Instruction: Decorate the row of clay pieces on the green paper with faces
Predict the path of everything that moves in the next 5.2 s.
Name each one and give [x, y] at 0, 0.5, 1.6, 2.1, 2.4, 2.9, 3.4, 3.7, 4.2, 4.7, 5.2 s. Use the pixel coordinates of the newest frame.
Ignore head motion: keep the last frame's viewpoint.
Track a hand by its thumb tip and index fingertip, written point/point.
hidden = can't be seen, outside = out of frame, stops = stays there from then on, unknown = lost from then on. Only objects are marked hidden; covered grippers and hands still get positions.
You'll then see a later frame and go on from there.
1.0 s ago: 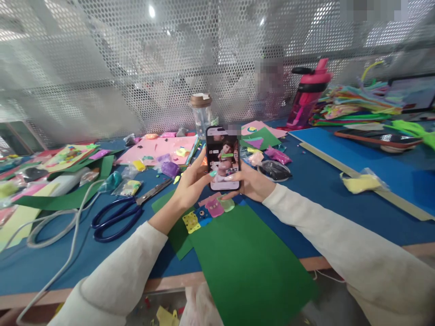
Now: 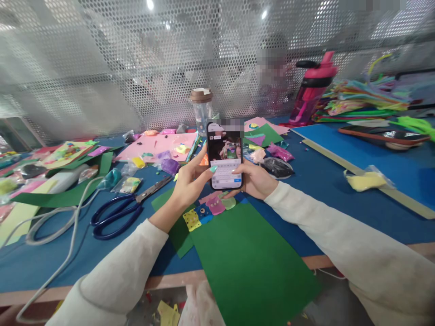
left hand: [215, 168]/[207, 144] [219, 176]/[205, 144] [216, 178]/[206, 145] [217, 174]/[205, 145] [213, 168]/[202, 145] [207, 163]/[208, 145] [210, 164]/[206, 144] [217, 173]/[204, 144] [218, 173]/[205, 144] [217, 171]/[203, 144] [218, 169]/[201, 144]
right hand: [230, 174]/[221, 157] [235, 173]/[220, 158] [230, 177]/[221, 159] [234, 177]/[221, 160] [238, 182]/[220, 155] [239, 184]/[219, 155] [238, 184]/[219, 158] [235, 178]/[222, 159] [228, 175]/[220, 159] [236, 180]/[219, 157] [234, 181]/[218, 156]

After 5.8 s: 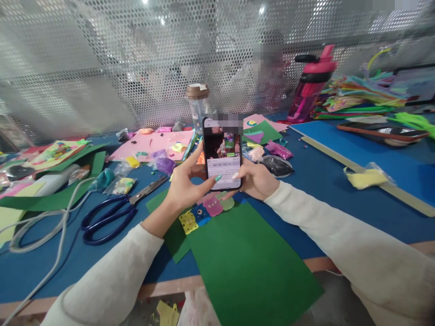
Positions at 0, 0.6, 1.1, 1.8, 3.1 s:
smartphone: [223, 154] [221, 154] [218, 159] [222, 154] [201, 114]
left hand: [218, 179]/[200, 141] [210, 165]/[200, 141] [211, 165]/[198, 142] [210, 170]/[200, 141] [165, 167]/[166, 151]
right hand: [234, 178]/[217, 155] [237, 186]/[219, 159] [222, 162]/[208, 160] [228, 153]/[213, 159] [207, 103]/[202, 113]

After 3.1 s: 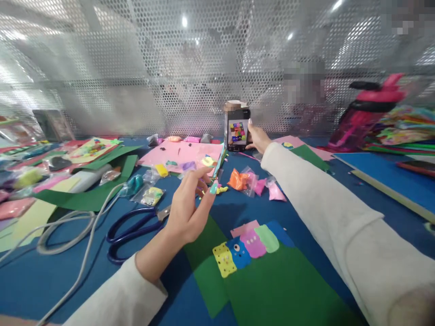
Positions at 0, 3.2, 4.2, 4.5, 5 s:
bag of black clay: hidden [330, 195] [312, 219] [310, 227] [312, 239]
left hand: [213, 190]/[216, 171] outside [278, 221]/[278, 213] [278, 222]/[271, 214] [279, 226]/[276, 225]
right hand: [248, 120]/[239, 128] [326, 202]/[328, 199] [300, 224]/[299, 206] [299, 232]/[298, 214] [289, 248]/[285, 216]

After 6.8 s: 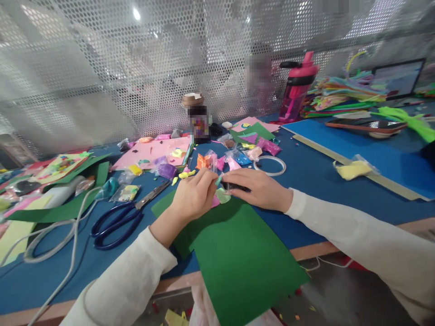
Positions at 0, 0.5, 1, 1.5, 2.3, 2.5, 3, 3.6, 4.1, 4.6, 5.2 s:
bag of black clay: [235, 187] [257, 159] [266, 161] stops
left hand: [214, 180]/[217, 180] [222, 184]/[220, 182] [231, 193]/[233, 189] [225, 190]/[232, 182] [225, 190]/[231, 186] [225, 190]/[232, 185] [225, 190]/[233, 184] [229, 194]/[230, 194] [222, 188]/[226, 185] [227, 193]/[226, 191] [227, 193]/[222, 196]
right hand: [230, 190]/[219, 181] [251, 160]/[242, 147] [235, 187]/[235, 198] [236, 189]/[235, 193] [236, 187]/[236, 193] [235, 187]/[235, 192] [236, 186]/[235, 192] [234, 193]/[239, 201] [234, 183]/[234, 188] [236, 175]/[233, 180] [234, 182]/[238, 185]

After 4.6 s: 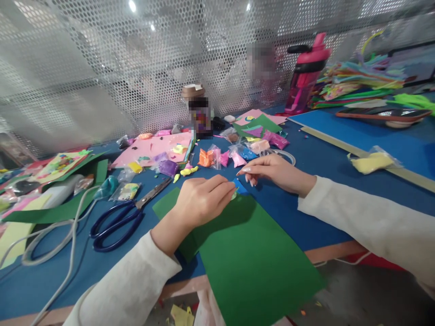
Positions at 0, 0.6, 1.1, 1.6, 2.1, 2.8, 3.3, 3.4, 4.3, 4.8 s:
tiny piece of black clay: hidden hidden hidden hidden hidden hidden hidden hidden [244, 192] [255, 210]
left hand: [233, 191]/[232, 189] [233, 191]/[228, 194] [234, 193]/[228, 197] [236, 194]/[229, 197] [236, 195]/[228, 197] [237, 195]/[227, 198] [231, 188]/[227, 189] [232, 187]/[227, 188] [243, 194]/[242, 194] [252, 211]/[253, 213]
right hand: [243, 171]/[239, 176] [241, 179]/[245, 181] [252, 166]/[254, 172] [245, 165]/[243, 170] [245, 164]/[245, 170] [246, 163]/[248, 170] [238, 172]/[240, 179] [237, 175]/[240, 183] [242, 192]/[250, 190] [252, 206]/[251, 198]

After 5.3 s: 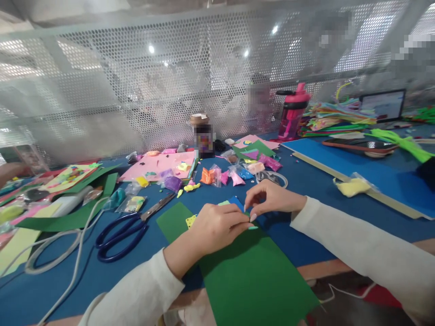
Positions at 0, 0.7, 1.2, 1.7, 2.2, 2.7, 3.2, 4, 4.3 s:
left hand: [249, 224]/[249, 224] [249, 225]/[251, 227] [248, 222]/[247, 222] [250, 229]/[249, 228] [247, 231]/[247, 229] [247, 233]/[247, 231] [246, 231]/[245, 230] stops
right hand: [249, 219]/[247, 213] [248, 221]/[249, 213] [247, 215]/[250, 207] [248, 222]/[248, 209] [247, 224]/[236, 167] [249, 224]/[235, 169] [256, 195]/[235, 171] [245, 196]/[271, 199] [246, 193]/[244, 195]

